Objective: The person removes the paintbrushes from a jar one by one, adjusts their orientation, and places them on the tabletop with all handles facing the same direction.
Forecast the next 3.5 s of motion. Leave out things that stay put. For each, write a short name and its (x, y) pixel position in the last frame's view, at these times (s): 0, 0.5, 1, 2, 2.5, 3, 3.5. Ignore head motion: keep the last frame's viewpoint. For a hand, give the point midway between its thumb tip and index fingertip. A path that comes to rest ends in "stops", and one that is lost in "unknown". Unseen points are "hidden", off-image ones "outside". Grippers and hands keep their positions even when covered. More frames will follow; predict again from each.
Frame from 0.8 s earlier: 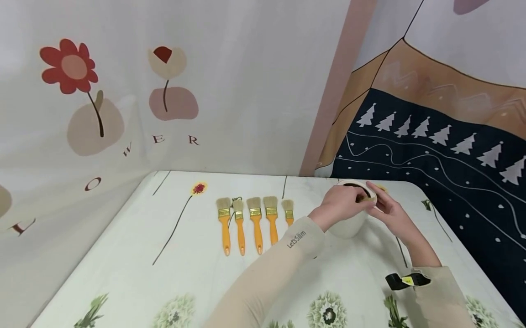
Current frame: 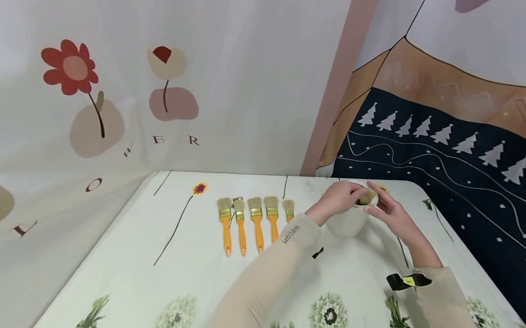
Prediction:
orange-handled paintbrush: (365, 198) (354, 188) (323, 164) (237, 173) (216, 190) (206, 203) (205, 216)
left hand: (360, 194) (339, 167) (303, 140) (218, 145) (200, 159) (192, 173) (195, 187)

